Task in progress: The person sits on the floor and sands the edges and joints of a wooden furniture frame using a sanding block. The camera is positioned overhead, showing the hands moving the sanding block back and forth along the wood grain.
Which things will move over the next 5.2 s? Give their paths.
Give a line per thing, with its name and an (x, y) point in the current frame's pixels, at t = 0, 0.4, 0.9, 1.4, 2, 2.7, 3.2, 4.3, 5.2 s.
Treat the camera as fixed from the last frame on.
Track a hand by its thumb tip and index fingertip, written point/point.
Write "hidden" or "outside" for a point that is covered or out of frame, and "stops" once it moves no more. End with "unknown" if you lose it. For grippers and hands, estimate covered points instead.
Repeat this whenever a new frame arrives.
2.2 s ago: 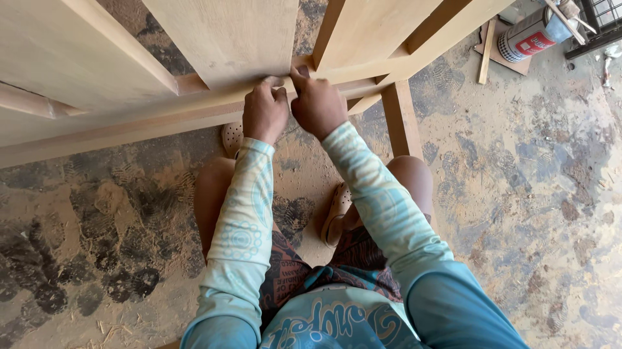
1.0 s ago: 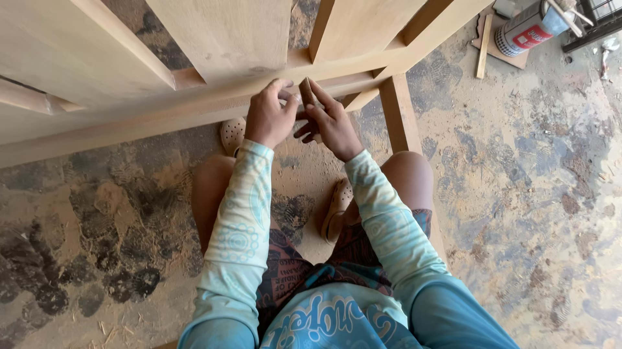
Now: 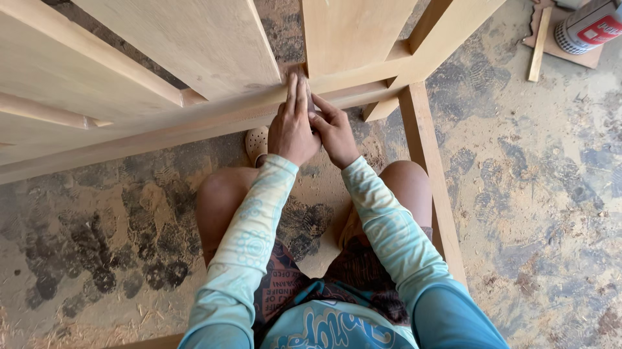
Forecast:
small brown sanding block: (305, 85) (302, 83) (294, 51) (301, 71) (299, 50) (301, 52) (297, 65) (285, 133) (291, 78)
left hand: (309, 117)/(296, 74) (308, 109)/(297, 69) (308, 92)/(291, 47) (316, 89)/(295, 55) (307, 87)/(296, 56) (314, 91)/(298, 54) (310, 86)/(296, 54) (296, 145)/(289, 120) (291, 94)/(286, 64)
right hand: (309, 110)/(307, 90) (321, 104)/(309, 96) (329, 105)/(310, 109) (332, 102)/(312, 102) (333, 96)/(313, 100) (338, 95)/(317, 105) (336, 97)/(314, 108) (332, 106)/(316, 114) (322, 102)/(304, 113)

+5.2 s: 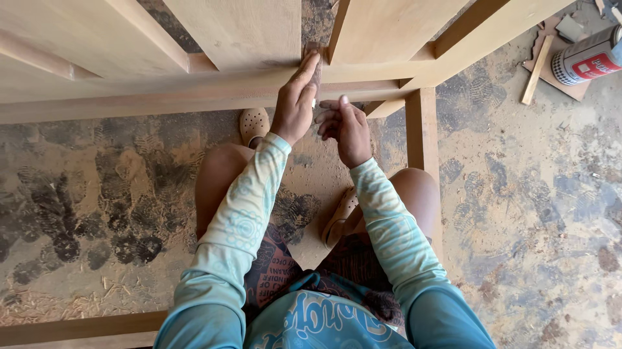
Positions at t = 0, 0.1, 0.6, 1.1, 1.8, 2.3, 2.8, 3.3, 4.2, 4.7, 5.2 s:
small brown sanding block: (315, 66) (316, 69) (315, 72) (319, 56) (312, 62) (319, 38) (314, 64) (315, 44) (312, 58) (313, 50) (309, 66)
left hand: (313, 82)/(312, 51) (309, 88)/(312, 52) (306, 68)/(309, 43) (308, 67)/(304, 39) (312, 75)/(304, 46) (308, 73)/(309, 54) (299, 68)/(304, 66) (307, 74)/(309, 61) (295, 63)/(302, 56) (299, 69)/(305, 67) (300, 68)/(310, 79)
right hand: (344, 96)/(323, 104) (327, 91)/(318, 93) (300, 105)/(319, 63) (307, 84)/(318, 63) (311, 77)/(321, 39) (308, 79)/(326, 42) (311, 74)/(329, 40) (312, 82)/(328, 46) (316, 84)/(324, 40) (316, 82)/(326, 47) (313, 82)/(321, 40)

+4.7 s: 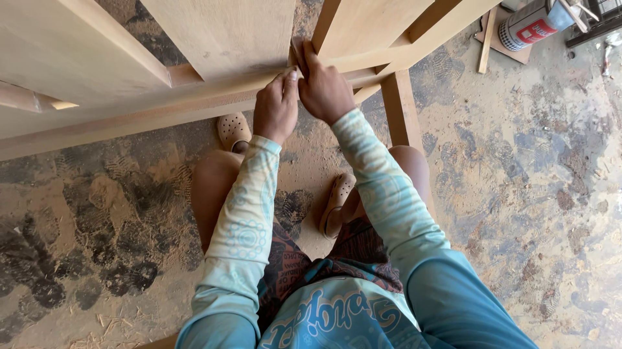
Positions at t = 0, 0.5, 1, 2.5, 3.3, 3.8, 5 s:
small brown sanding block: (299, 53) (299, 70) (302, 56) (298, 45) (298, 51) (299, 73) (326, 87)
left hand: (291, 75)/(293, 72) (293, 73)/(300, 83) (293, 73)/(298, 84) (295, 72)/(298, 83) (297, 68)/(302, 86) (296, 66)/(300, 92) (321, 88)/(311, 75)
right hand: (306, 85)/(312, 50) (305, 86)/(309, 44) (304, 82)/(312, 37) (298, 73)/(310, 41) (301, 77)/(310, 37) (303, 86)/(310, 42) (324, 106)/(328, 71)

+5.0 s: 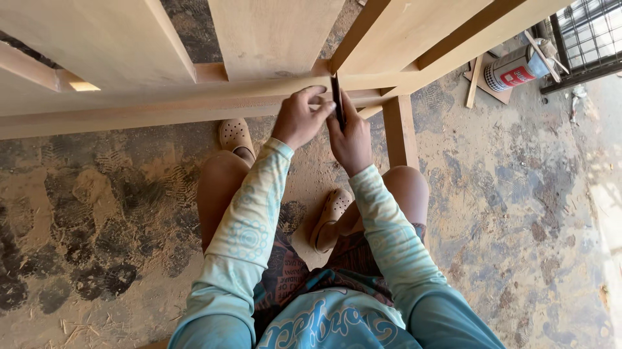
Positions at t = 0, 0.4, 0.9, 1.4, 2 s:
small brown sanding block: (337, 100) (324, 80) (320, 86) (323, 82) (326, 86)
left hand: (331, 101)/(322, 88) (331, 100)/(317, 68) stops
right hand: (334, 117)/(340, 85) (321, 117)/(332, 88) (339, 134)/(350, 92) (338, 127)/(350, 86) (333, 130)/(343, 93)

